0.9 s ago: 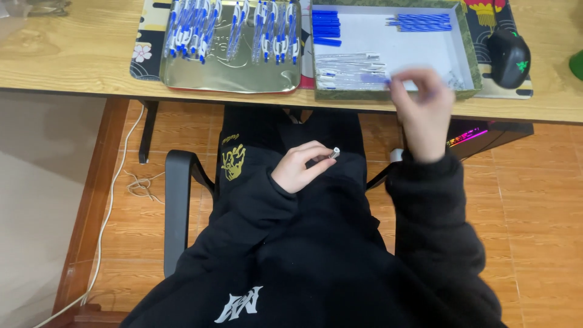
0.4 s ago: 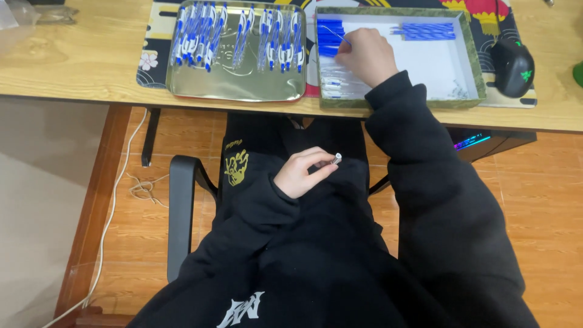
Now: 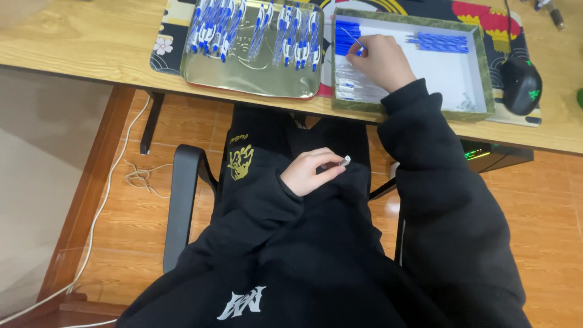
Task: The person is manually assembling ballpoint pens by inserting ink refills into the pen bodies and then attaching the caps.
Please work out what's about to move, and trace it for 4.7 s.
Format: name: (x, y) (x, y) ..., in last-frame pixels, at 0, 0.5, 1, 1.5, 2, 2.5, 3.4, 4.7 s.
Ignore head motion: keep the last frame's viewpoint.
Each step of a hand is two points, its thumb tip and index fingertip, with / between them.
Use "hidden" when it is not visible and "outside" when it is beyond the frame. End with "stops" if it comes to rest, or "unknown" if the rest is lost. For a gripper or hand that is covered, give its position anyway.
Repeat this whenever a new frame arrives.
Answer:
blue refill with white clicker top: (344, 162) (333, 161) (335, 163) (335, 157) (340, 162) (349, 143) (344, 136) (343, 130)
clear pen barrel: hidden (328, 176) (329, 179) (339, 175) (349, 171) (362, 139) (369, 57) (361, 70)
thin blue ink refill: (353, 39) (471, 43) (518, 64) (529, 57) (396, 142) (403, 135) (396, 59) (378, 64)
left hand: (342, 169)/(346, 163) (337, 162)/(341, 148) (337, 164)/(341, 156) (337, 162)/(340, 158) (327, 149)/(329, 136) (330, 152)/(333, 152) stops
right hand: (351, 54)/(350, 58) (491, 56)/(467, 54) (519, 65)/(520, 64) (528, 56)/(529, 65) (380, 139)/(371, 133) (359, 141)/(354, 136) (375, 70)/(376, 60) (371, 71)/(371, 66)

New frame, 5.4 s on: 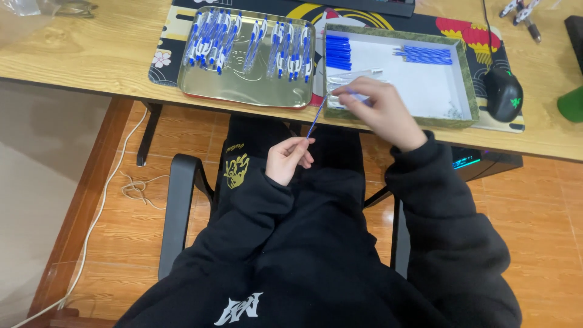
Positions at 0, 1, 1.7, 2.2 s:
blue refill with white clicker top: (314, 122) (315, 124) (321, 124) (311, 137)
thin blue ink refill: (361, 97) (453, 49) (394, 89) (327, 137)
right hand: (340, 96)/(334, 97) (448, 56)/(448, 61) (396, 85)/(401, 88) (315, 136)/(310, 130)

